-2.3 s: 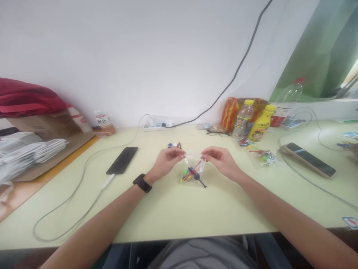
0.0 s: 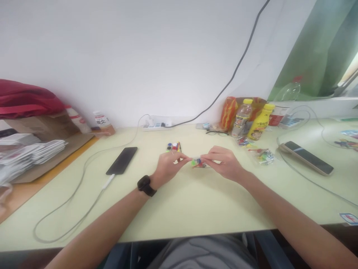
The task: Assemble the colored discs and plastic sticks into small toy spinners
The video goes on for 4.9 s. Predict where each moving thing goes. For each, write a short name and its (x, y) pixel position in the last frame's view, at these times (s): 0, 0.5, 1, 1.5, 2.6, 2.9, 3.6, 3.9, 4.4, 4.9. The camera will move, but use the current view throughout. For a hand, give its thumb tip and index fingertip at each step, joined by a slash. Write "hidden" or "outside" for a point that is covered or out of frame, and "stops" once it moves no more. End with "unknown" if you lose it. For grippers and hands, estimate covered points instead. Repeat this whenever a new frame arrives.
clear plastic bag of toy parts: (196, 163) (196, 160) (208, 151) (225, 142) (229, 141) stops
red disc: (174, 149) (174, 149) (174, 149) (174, 149) (186, 162) (191, 168) (190, 168) (190, 168) (188, 167) (191, 183)
red plastic stick: hidden hidden hidden (177, 149) hidden hidden (204, 167) (205, 165) (205, 156) (203, 180)
black plastic stick: (180, 147) (180, 147) (180, 147) (180, 147) (203, 179) (204, 182) (210, 179) stops
green disc: (168, 152) (168, 152) (168, 152) (168, 152) (180, 165) (184, 170) (183, 170) (183, 170) (182, 169) hidden
yellow disc: hidden (173, 152) (173, 152) (173, 152) (173, 152) (173, 152) (173, 152) (193, 174) (196, 171) (193, 167)
blue plastic stick: hidden hidden hidden hidden hidden (195, 171) (195, 170) (194, 169) (196, 166) (194, 162)
green plastic stick: hidden hidden hidden hidden (199, 178) hidden hidden hidden (203, 165) (203, 165)
yellow plastic stick: hidden hidden hidden hidden (194, 177) hidden hidden hidden hidden (211, 163)
left hand: (189, 160)/(188, 161) (192, 165)/(194, 164) (178, 158)/(184, 156) (159, 147)/(164, 141) (196, 173)/(203, 163) (193, 173)/(198, 161) (192, 173)/(195, 169) (191, 176)/(196, 171) (193, 170)/(196, 167) (198, 191)/(198, 188)
right hand: (204, 160)/(199, 161) (202, 165)/(195, 168) (206, 160)/(203, 162) (215, 152)/(217, 154) (197, 168)/(193, 155) (201, 169)/(192, 159) (207, 163)/(202, 165) (209, 165)/(208, 167) (209, 158)/(208, 162) (211, 190)/(214, 188)

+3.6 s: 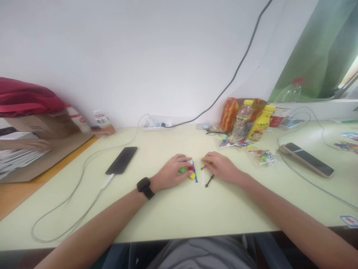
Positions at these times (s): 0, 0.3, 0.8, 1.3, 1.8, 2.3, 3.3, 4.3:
red disc: (190, 169) (190, 169) (188, 168) (190, 184) (191, 182) (194, 177) (193, 171) (192, 163)
red plastic stick: (204, 167) (204, 165) (205, 157) (203, 181) (202, 170) (201, 163) (198, 169) (195, 165)
yellow disc: (192, 176) (193, 175) (196, 172) (193, 168) stops
blue plastic stick: (195, 171) (194, 170) (196, 167) (194, 163) stops
left hand: (192, 173)/(195, 169) (191, 177)/(196, 171) (193, 171)/(196, 168) (197, 192)/(197, 189) (195, 190)/(194, 186) (198, 186)/(200, 179) (196, 173)/(197, 169) (194, 166)/(193, 163)
right hand: (207, 163)/(202, 165) (209, 166)/(208, 168) (209, 159)/(208, 162) (211, 191)/(214, 189) (205, 176)/(210, 177) (203, 163)/(201, 169) (199, 171)/(201, 173) (206, 162)/(202, 147)

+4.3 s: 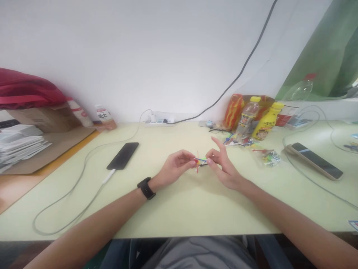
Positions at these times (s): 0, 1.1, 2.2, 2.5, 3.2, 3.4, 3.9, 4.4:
right hand: (209, 160)/(205, 144) (208, 159)/(203, 162) (214, 151)/(207, 166) (214, 150)/(207, 164) (215, 150)/(209, 162) (215, 150)/(209, 162) (215, 150)/(209, 162) (217, 151)/(207, 164)

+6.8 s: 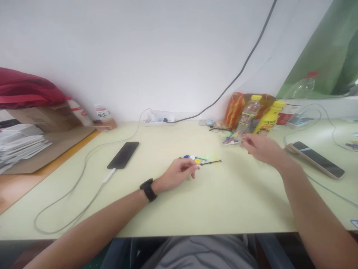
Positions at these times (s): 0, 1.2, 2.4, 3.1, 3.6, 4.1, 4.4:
black disc: (180, 158) hidden (189, 172) (187, 168) (195, 169) stops
black plastic stick: (211, 162) (209, 164) (214, 153) (209, 157) (207, 148) (200, 166) (200, 166)
left hand: (199, 166)/(199, 172) (195, 170)/(201, 160) (195, 175)/(201, 173) (194, 171)/(197, 169) (200, 180)/(200, 170) (198, 166)/(202, 172) (199, 169)/(201, 170)
right hand: (243, 145)/(249, 151) (217, 163)/(216, 168) (224, 152)/(221, 156) (219, 158)/(213, 159) (217, 152)/(213, 154) (207, 168)/(199, 168) (208, 169)/(201, 171)

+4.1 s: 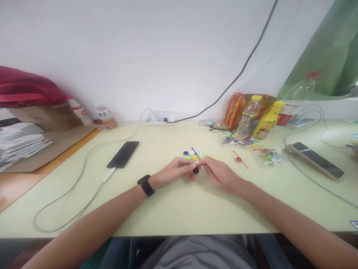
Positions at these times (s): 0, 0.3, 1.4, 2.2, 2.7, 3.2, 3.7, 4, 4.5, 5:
black disc: (196, 170) (196, 170) (197, 165) (195, 163) (194, 164) (190, 158) (192, 156) (190, 153) (193, 156) (199, 164)
black plastic stick: (200, 166) (199, 166) (199, 168) (197, 166) (196, 166) (192, 160) (192, 157) (192, 154) (194, 155) (200, 165)
left hand: (197, 166)/(201, 172) (198, 169)/(201, 170) (195, 168)/(197, 163) (194, 165)/(194, 161) (194, 164)/(196, 161) (189, 157)/(192, 156) (189, 157)/(188, 161) (188, 155)/(186, 161) (191, 158)/(187, 165) (196, 165)/(198, 168)
right hand: (207, 168)/(198, 168) (207, 169)/(201, 171) (211, 156)/(208, 149) (221, 148)/(213, 171) (211, 159)/(210, 168) (213, 153)/(216, 162) (214, 152)/(216, 162) (214, 152)/(216, 162) (205, 164)/(201, 167) (202, 166)/(201, 169)

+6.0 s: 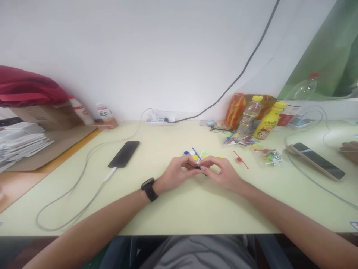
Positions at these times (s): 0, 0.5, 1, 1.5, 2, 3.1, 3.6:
black disc: (197, 168) (198, 167) (202, 165) (225, 146) (233, 156) hidden hidden
black plastic stick: (200, 170) (202, 172) (202, 164) (224, 143) (230, 154) hidden hidden
left hand: (202, 172)/(199, 168) (202, 171)/(197, 169) (201, 170)/(201, 166) (197, 169)/(198, 165) (190, 161)/(193, 157) (189, 162)/(191, 157) (192, 167)/(191, 161)
right hand: (203, 168)/(198, 167) (201, 175)/(197, 168) (203, 169)/(202, 168) (227, 149)/(225, 149) (237, 157)/(237, 159) (223, 156)/(223, 153) (219, 161)/(217, 165)

